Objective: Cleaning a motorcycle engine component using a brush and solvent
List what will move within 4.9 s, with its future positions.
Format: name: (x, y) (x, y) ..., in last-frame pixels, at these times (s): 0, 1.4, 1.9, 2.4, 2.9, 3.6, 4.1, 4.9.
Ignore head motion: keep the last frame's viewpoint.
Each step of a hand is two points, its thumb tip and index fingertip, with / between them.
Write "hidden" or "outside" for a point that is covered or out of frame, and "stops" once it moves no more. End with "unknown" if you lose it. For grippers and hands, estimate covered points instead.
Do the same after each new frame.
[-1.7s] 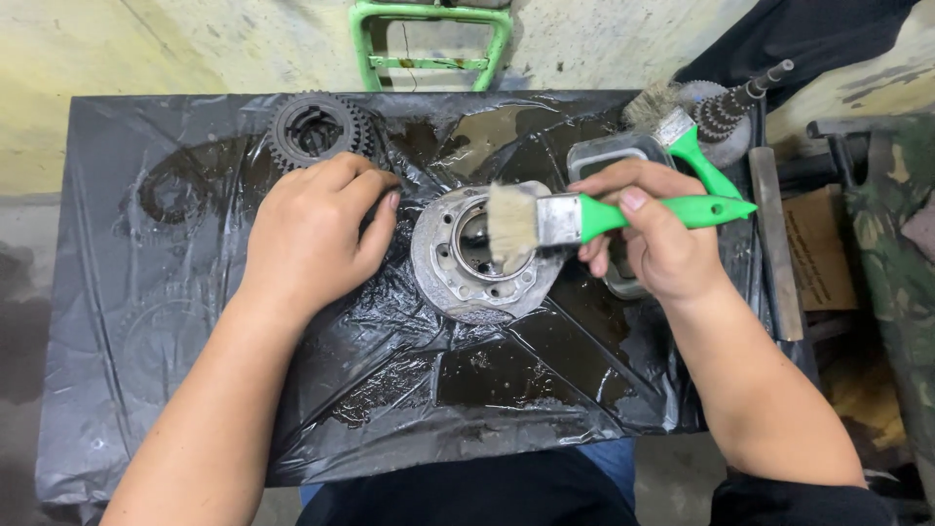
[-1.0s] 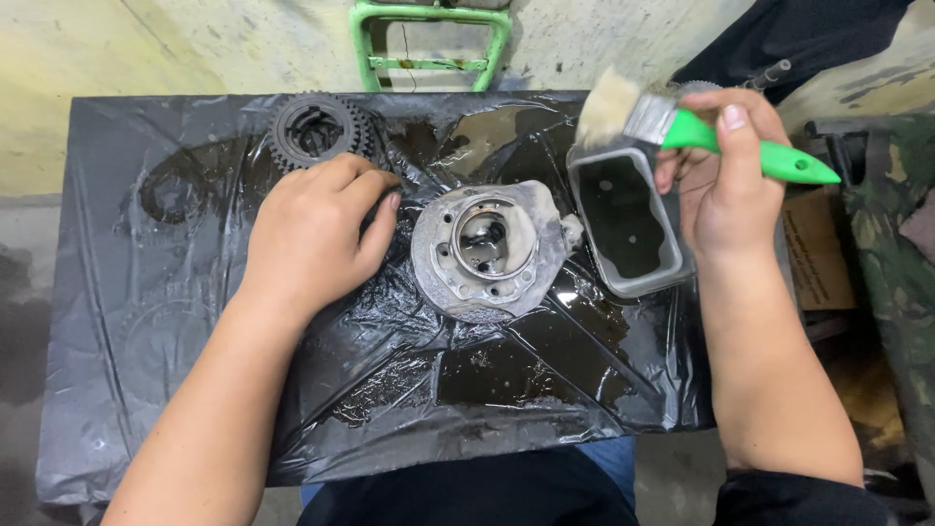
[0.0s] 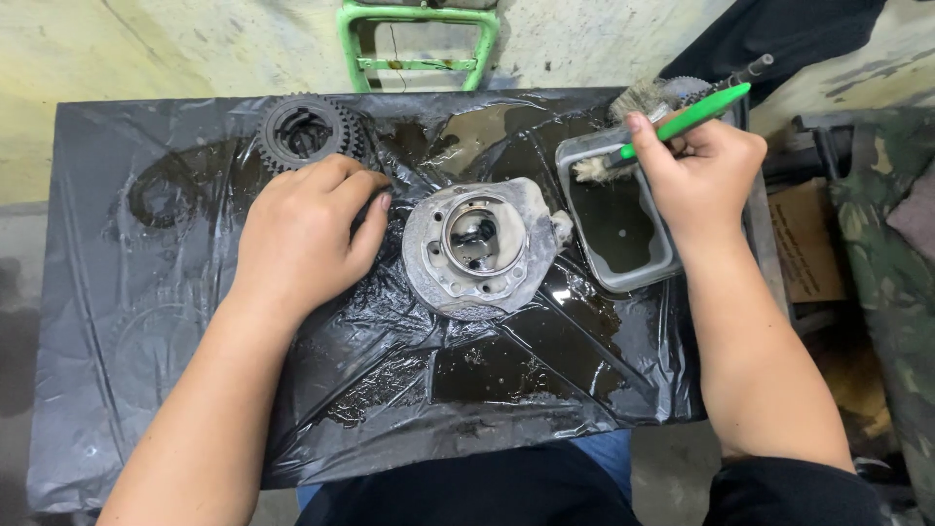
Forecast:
large green-handled paintbrush: (657, 134) (716, 133) (704, 166) (642, 222) (641, 218) (634, 243) (634, 257) (637, 280)
left hand: (384, 198)/(381, 187) (383, 199)/(380, 185) (383, 198)/(382, 186) (385, 198)/(381, 186) (385, 197)/(381, 184) (384, 196)/(381, 184) (386, 197)/(389, 180) (483, 290)/(494, 185)
right hand: (635, 116)/(656, 144) (757, 79)/(699, 131) (717, 123)/(672, 158) (609, 202)/(592, 221) (607, 195)/(589, 211) (592, 225)/(593, 246) (593, 226)/(591, 256) (590, 258)/(579, 268)

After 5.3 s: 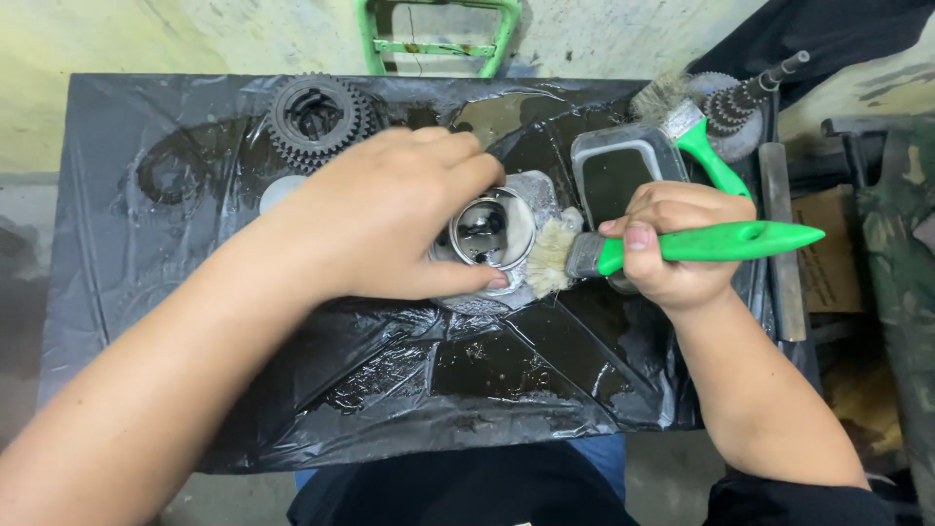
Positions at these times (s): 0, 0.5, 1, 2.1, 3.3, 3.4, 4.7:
large green-handled paintbrush: (665, 248) (674, 245) (652, 286) (652, 280) (639, 293) (635, 321) (656, 266)
left hand: (497, 285)/(482, 192) (518, 297)/(484, 201) (571, 252)/(446, 231) (538, 228)/(577, 218) (512, 224)/(573, 203) (524, 220)/(567, 199) (544, 285)/(561, 211)
right hand: (629, 221)/(617, 238) (636, 220)/(625, 239) (608, 259)/(593, 272) (612, 238)/(613, 270) (606, 242)/(612, 280) (589, 274)/(580, 292) (623, 230)/(595, 243)

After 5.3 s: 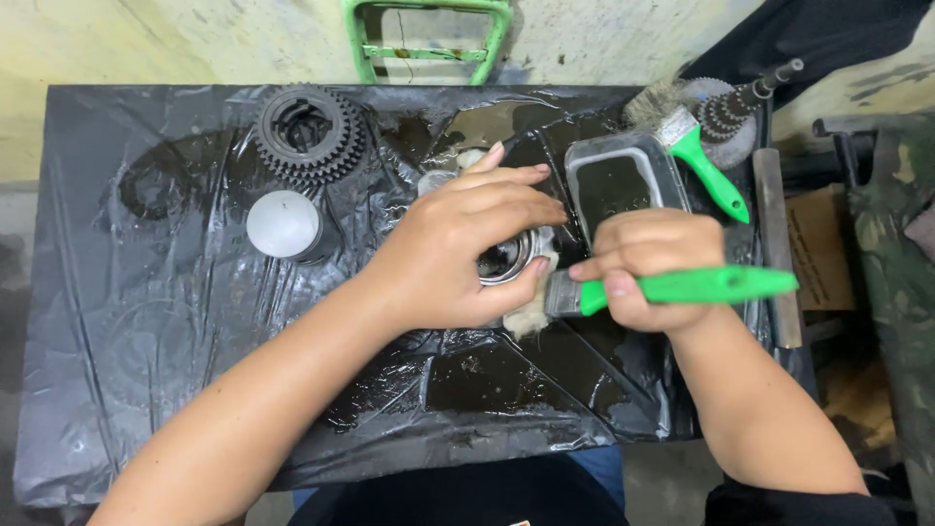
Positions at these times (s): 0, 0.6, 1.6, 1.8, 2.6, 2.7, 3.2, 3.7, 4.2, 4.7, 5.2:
large green-handled paintbrush: (646, 291) (662, 252) (656, 254) (642, 290) (647, 302) (658, 270) (652, 267) (646, 292) (642, 281) (646, 262) (643, 288)
left hand: (541, 262)/(561, 224) (541, 260)/(556, 201) (525, 255)/(555, 202) stops
right hand: (608, 258)/(579, 271) (623, 222)/(589, 220) (620, 220)/(594, 231) (599, 267)/(566, 287) (593, 282)/(570, 282) (612, 238)/(589, 255) (611, 228)/(585, 238) (600, 277)/(560, 287) (595, 264)/(564, 282) (608, 228)/(580, 232) (595, 262)/(558, 276)

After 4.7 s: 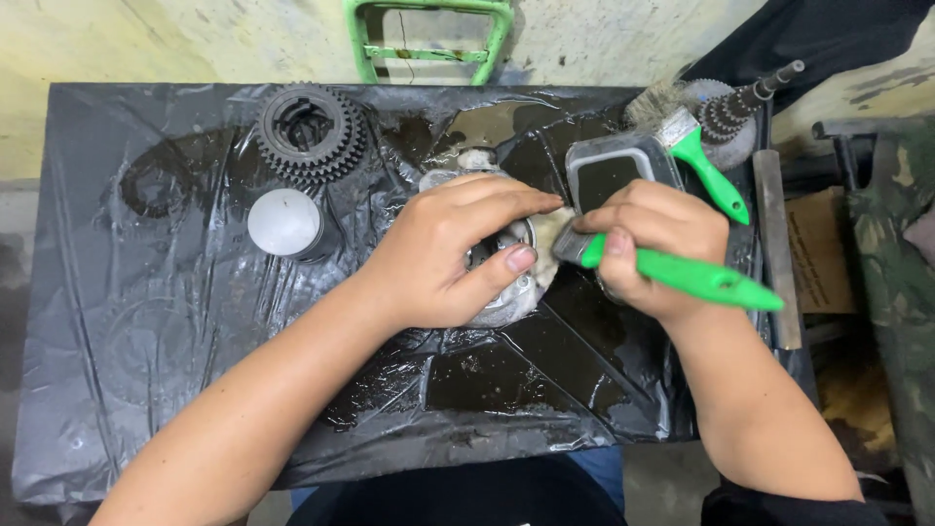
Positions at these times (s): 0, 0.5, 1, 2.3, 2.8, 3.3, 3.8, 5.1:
large green-handled paintbrush: (649, 263) (645, 289) (650, 257) (652, 254) (643, 299) (637, 303) (644, 284) (657, 246)
right hand: (610, 229)/(582, 233) (597, 263)/(560, 277) (609, 235)/(570, 261) (616, 220)/(585, 229) (601, 259)/(566, 264) (593, 286)/(552, 297) (601, 250)/(561, 273) (614, 213)/(583, 218)

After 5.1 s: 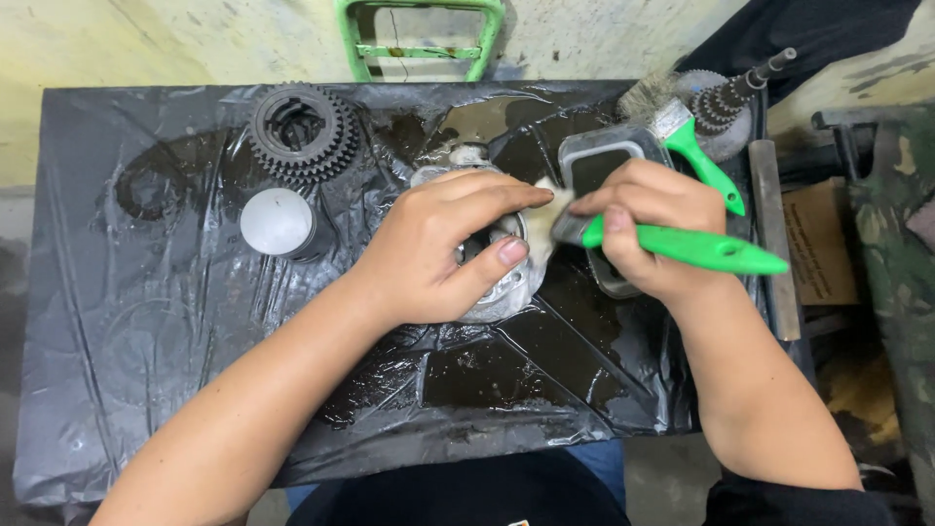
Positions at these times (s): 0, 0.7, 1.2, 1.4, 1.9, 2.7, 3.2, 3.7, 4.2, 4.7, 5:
large green-handled paintbrush: (650, 240) (631, 279) (645, 252) (641, 270) (627, 304) (643, 262) (642, 282) (630, 295) (635, 275) (638, 270) (609, 321)
right hand: (606, 207)/(576, 213) (584, 260)/(552, 282) (608, 216)/(568, 231) (598, 238)/(560, 251) (581, 280)/(543, 288) (609, 223)/(571, 227) (601, 242)/(560, 254) (586, 265)/(549, 281) (590, 240)/(553, 264) (602, 231)/(570, 239) (565, 298)/(534, 297)

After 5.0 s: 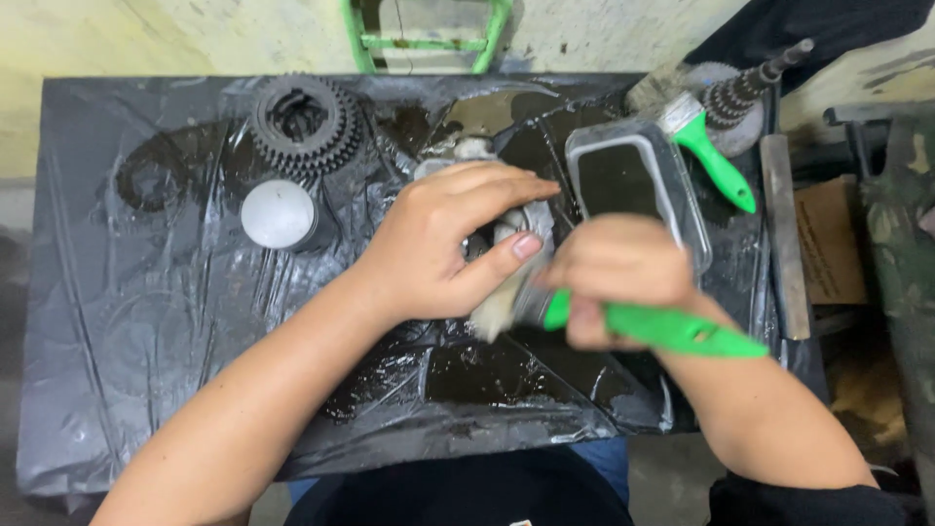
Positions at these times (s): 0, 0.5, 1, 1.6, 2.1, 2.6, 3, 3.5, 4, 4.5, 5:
large green-handled paintbrush: (617, 319) (640, 267) (627, 304) (642, 240) (639, 266) (670, 255) (654, 252) (647, 257) (648, 269) (643, 256) (656, 275)
right hand: (573, 294)/(540, 293) (605, 230)/(572, 232) (583, 280)/(546, 288) (611, 201)/(573, 202) (596, 238)/(561, 253) (653, 214)/(586, 219) (608, 229)/(571, 250) (608, 224)/(573, 233) (614, 230)/(582, 244) (613, 215)/(591, 233) (618, 238)/(578, 252)

